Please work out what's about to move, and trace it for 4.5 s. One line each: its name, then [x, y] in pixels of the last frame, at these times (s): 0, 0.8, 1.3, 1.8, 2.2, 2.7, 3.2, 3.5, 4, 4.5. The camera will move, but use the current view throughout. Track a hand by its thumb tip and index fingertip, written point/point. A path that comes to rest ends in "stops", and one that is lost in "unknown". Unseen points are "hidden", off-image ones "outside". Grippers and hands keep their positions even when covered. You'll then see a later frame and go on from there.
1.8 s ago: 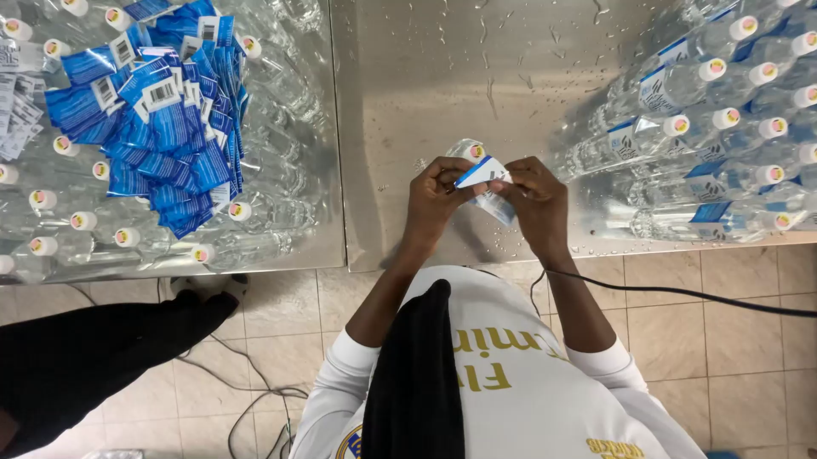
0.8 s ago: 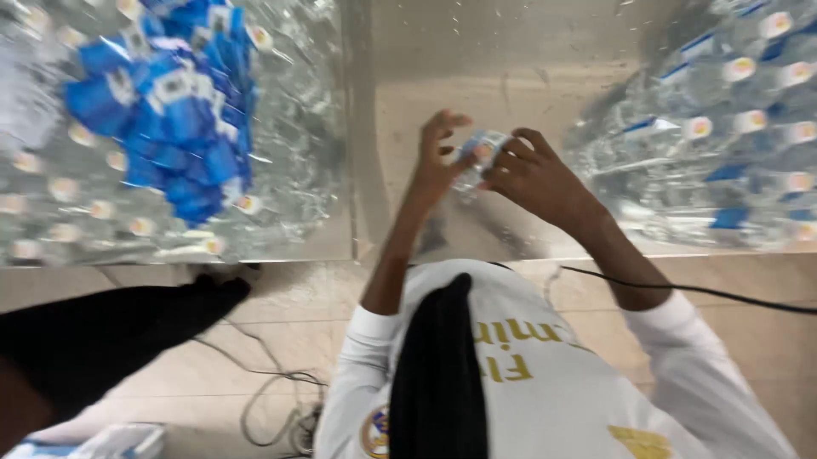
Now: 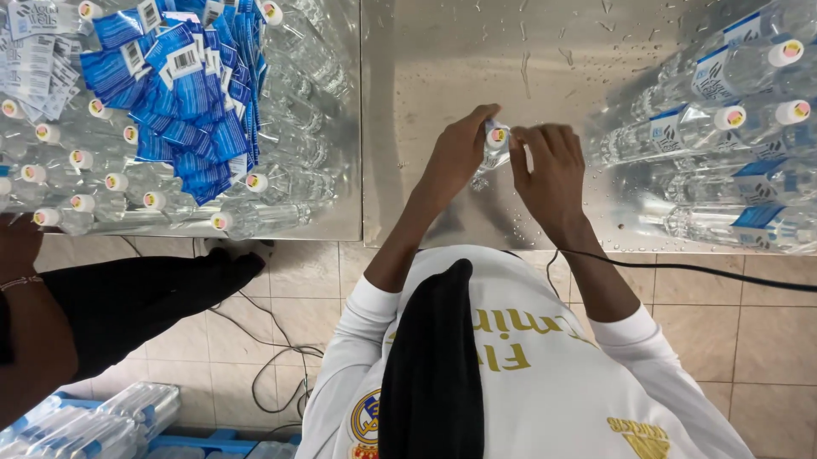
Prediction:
left hand: [485, 129]/[501, 108] [476, 145]/[482, 104] [477, 137]/[480, 115] [480, 140]/[477, 113] [481, 122]/[482, 109] [477, 134]/[481, 112] [473, 142]/[473, 119] [467, 144]/[469, 124] [458, 142]/[462, 120] [458, 139]/[465, 136]
right hand: [512, 140]/[515, 134] [516, 148]/[516, 113] [515, 137]/[510, 118] [517, 146]/[514, 117] [515, 131]/[510, 110] [516, 139]/[508, 112] [521, 144]/[512, 121] [521, 142]/[515, 120] [522, 146]/[517, 122] [504, 146]/[517, 114]

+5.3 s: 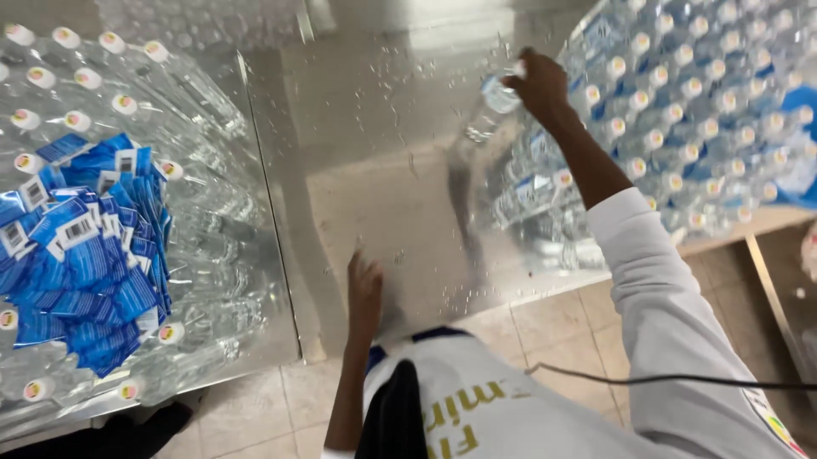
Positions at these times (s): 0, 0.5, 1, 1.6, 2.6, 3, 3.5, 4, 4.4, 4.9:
clear water bottle with white cap: [198, 93] [198, 93] [198, 93] [180, 92] [285, 183] stops
blue and white label sleeve: hidden hidden hidden hidden hidden hidden [56, 276] [73, 256] [240, 275] [313, 444]
left hand: [377, 271]/[359, 251] [263, 415]/[250, 380] outside [79, 273]/[49, 244] [54, 277]/[58, 264] [68, 272]/[78, 262] [70, 275]/[77, 266] [44, 274]/[52, 263] [215, 331]/[215, 317] outside

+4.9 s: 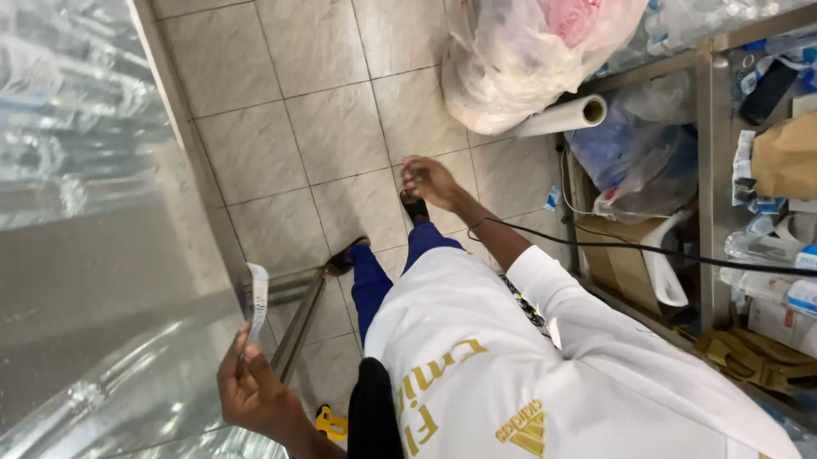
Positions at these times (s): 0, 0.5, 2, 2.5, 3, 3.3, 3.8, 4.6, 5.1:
clear water bottle with white cap: [38, 88] [38, 88] [38, 88] [38, 88] [38, 88] [38, 88] [38, 88] outside [62, 71]
blue and white label sleeve: [257, 303] [318, 323] [131, 166] [67, 114] [20, 80] [27, 79] [8, 73] outside [33, 59]
left hand: [252, 351]/[242, 341] [308, 359]/[297, 350] [82, 157]/[121, 183] outside/[38, 111] [9, 92]/outside [18, 99]/outside [33, 93]/outside outside [5, 62]/outside
right hand: [410, 166]/[409, 168] [644, 59]/[647, 66] [91, 142]/[127, 142] [70, 112]/[52, 94] [8, 66]/[9, 58] [24, 49]/[24, 49] outside [8, 50]/[7, 49] [97, 111]/[58, 56]

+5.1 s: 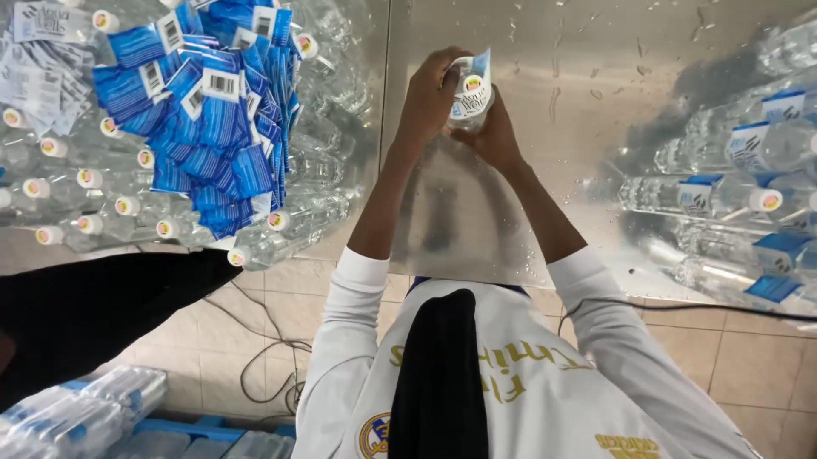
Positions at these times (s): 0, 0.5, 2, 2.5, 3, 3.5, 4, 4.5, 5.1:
clear water bottle with white cap: [470, 105] [470, 164] [474, 158] [469, 163] [471, 163] [450, 164] [656, 47] hidden hidden
blue and white label sleeve: [470, 87] [471, 157] [475, 160] [471, 171] [474, 171] [460, 162] [677, 42] hidden hidden
left hand: [455, 71]/[466, 51] [461, 144]/[456, 86] [456, 150]/[457, 133] [446, 164]/[450, 140] [443, 188]/[445, 172] [450, 173]/[447, 169] [451, 220]/[436, 200] [376, 266]/[373, 246] [232, 159]/[222, 129]
right hand: [447, 134]/[474, 84] [484, 201]/[513, 137] [496, 162]/[491, 137] [499, 170]/[495, 143] [503, 173]/[495, 148] [456, 170]/[462, 132] [690, 20]/[718, 4] unknown

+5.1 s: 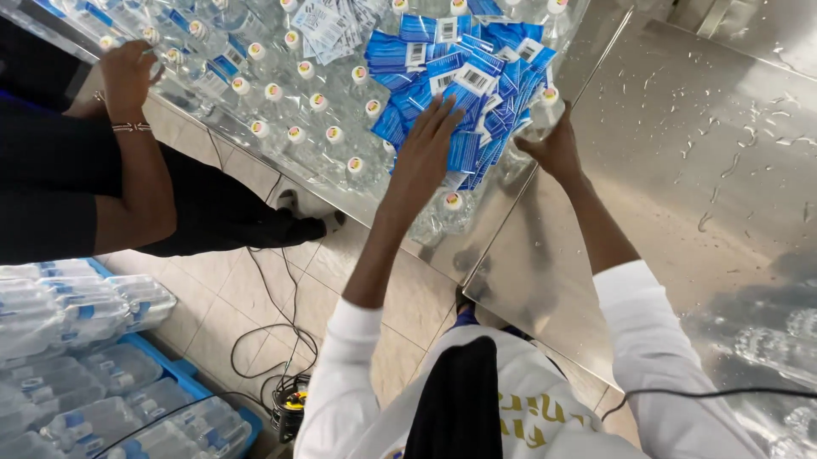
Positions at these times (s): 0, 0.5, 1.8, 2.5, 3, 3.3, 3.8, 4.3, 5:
clear water bottle with white cap: [534, 128] [624, 262] [683, 298] [683, 298] [683, 298] [683, 298] [683, 298] [683, 298] [667, 290]
blue and white label sleeve: [440, 121] [438, 116] [701, 323] [702, 313] [687, 317] [684, 327] [665, 359] [681, 315] [705, 273]
left hand: [449, 138]/[463, 113] [425, 112]/[424, 115] [715, 272]/[697, 314] [684, 340]/[688, 298] [664, 312]/[674, 292] [679, 334]/[692, 301] [655, 325]/[690, 313] [725, 290]/[706, 293] [705, 271]/[663, 276]
right hand: [512, 146]/[553, 101] [589, 268]/[640, 240] [727, 314]/[735, 300] [700, 321]/[699, 323] [705, 326]/[695, 327] [697, 329]/[685, 326] [710, 341]/[692, 335] [711, 321]/[707, 309] [700, 302]/[698, 299]

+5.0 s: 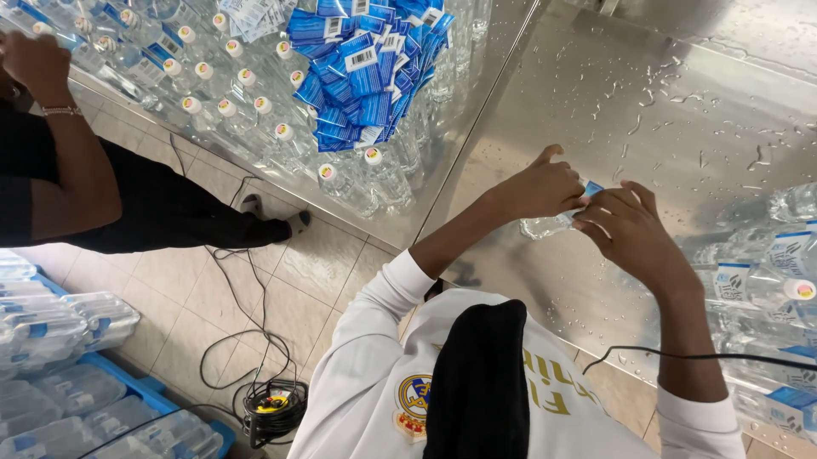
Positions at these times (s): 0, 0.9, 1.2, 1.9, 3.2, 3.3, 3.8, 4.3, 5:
clear water bottle with white cap: [557, 218] [568, 212] [568, 212] [570, 211] [569, 208] [571, 208] [571, 205] stops
blue and white label sleeve: [586, 199] [572, 208] [572, 208] [580, 204] [576, 204] [578, 204] [575, 202] [572, 200] [566, 204]
left hand: [587, 199]/[557, 210] [564, 194]/[578, 184] [554, 198]/[571, 184] [575, 200]/[576, 198] [561, 189]/[570, 184] [564, 187]/[570, 181] [560, 198]/[565, 176] [557, 201]/[557, 178] [547, 206]/[552, 182]
right hand: [582, 224]/[579, 221] [561, 235]/[567, 228] [559, 233]/[565, 221] [573, 218]/[576, 224] [594, 210]/[598, 184] [596, 206]/[596, 184] [592, 193]/[584, 181] [587, 210]/[596, 182] [587, 214]/[596, 195]

